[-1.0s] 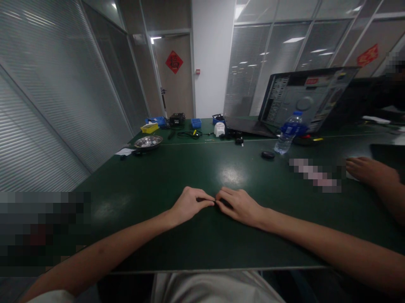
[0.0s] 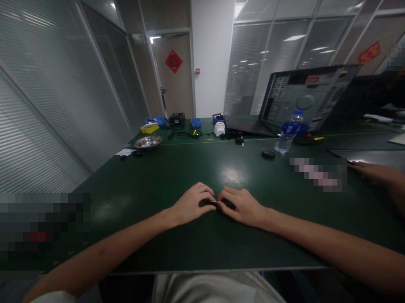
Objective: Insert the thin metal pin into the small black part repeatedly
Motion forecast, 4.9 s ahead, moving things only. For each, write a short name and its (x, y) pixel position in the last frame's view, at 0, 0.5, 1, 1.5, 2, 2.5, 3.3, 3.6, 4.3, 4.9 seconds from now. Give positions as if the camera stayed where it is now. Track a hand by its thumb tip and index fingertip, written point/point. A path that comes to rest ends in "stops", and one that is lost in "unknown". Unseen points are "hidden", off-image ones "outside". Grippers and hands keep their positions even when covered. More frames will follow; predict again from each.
small black part: (213, 203) (178, 171) hidden hidden hidden hidden hidden hidden hidden hidden
left hand: (216, 210)/(218, 206) (181, 174)/(182, 170) (129, 168)/(128, 167) (124, 168)/(125, 166) stops

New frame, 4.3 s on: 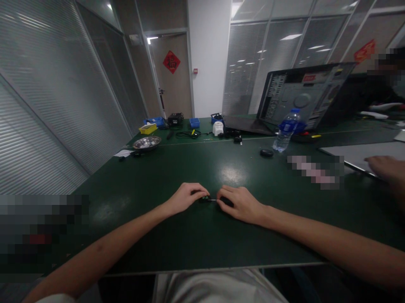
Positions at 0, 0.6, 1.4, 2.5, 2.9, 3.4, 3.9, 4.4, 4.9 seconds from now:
small black part: (206, 198) (210, 201) (210, 200) (210, 201) (212, 202) (203, 192) (139, 165) hidden hidden
left hand: (208, 195)/(211, 198) (210, 203)/(212, 200) (210, 202)/(213, 199) (205, 189)/(210, 189) (213, 208)/(217, 202) (199, 192)/(205, 190) (142, 165)/(143, 163) (127, 166)/(127, 165) (128, 167)/(126, 167)

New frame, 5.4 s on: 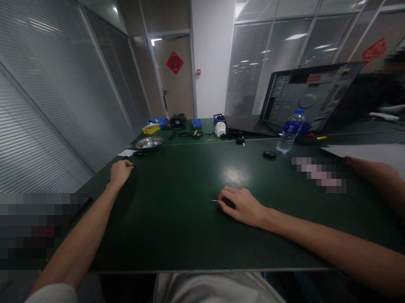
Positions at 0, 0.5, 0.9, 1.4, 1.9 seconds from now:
small black part: (134, 167) (212, 201) (211, 200) (212, 203) (214, 204)
left hand: (135, 167)/(135, 166) (212, 205)/(212, 204) (210, 202)/(214, 198) (212, 203)/(215, 201) (215, 205)/(217, 204)

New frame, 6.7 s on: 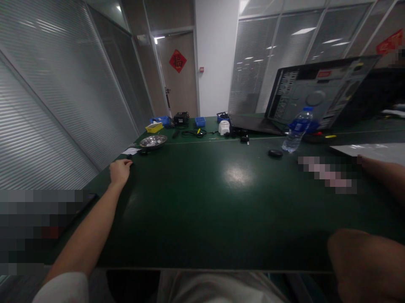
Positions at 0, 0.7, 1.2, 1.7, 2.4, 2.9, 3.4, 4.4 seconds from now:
small black part: hidden (158, 165) (214, 202) (214, 200) (216, 201) (218, 203) (213, 203) (180, 171)
left hand: (131, 162)/(132, 161) (158, 166)/(160, 166) (215, 203)/(215, 202) (213, 202)/(216, 199) (215, 203)/(218, 201) (217, 204)/(218, 203) (212, 192)/(213, 195) (182, 174)/(184, 170)

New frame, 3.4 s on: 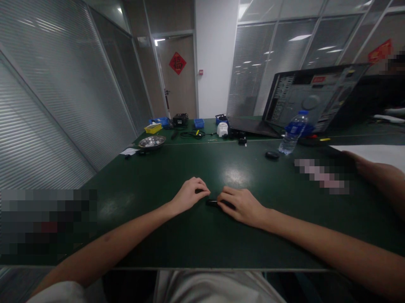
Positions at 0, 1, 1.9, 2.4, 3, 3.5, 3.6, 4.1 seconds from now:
small black part: (211, 203) (179, 171) hidden hidden hidden hidden hidden hidden
small black part: hidden hidden hidden (184, 176) (213, 199) stops
left hand: (210, 193)/(211, 195) (180, 174)/(183, 170) (136, 165)/(136, 165) (182, 178)/(184, 177) (212, 200)/(214, 198) stops

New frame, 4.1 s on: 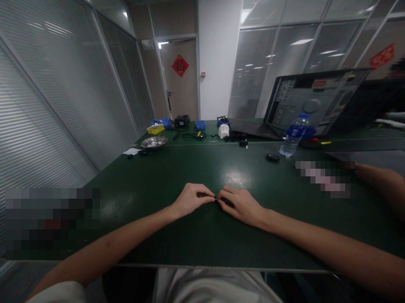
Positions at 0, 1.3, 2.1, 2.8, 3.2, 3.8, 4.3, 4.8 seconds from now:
small black part: (215, 199) (176, 169) hidden hidden hidden hidden hidden hidden
small black part: hidden hidden hidden hidden hidden (168, 169) (213, 199) (214, 200)
left hand: (214, 199)/(215, 197) (177, 172)/(179, 168) (133, 165)/(134, 164) (134, 165)/(134, 164) (134, 165)/(136, 164) (167, 171)/(170, 168) (212, 202)/(215, 196) (212, 202)/(217, 198)

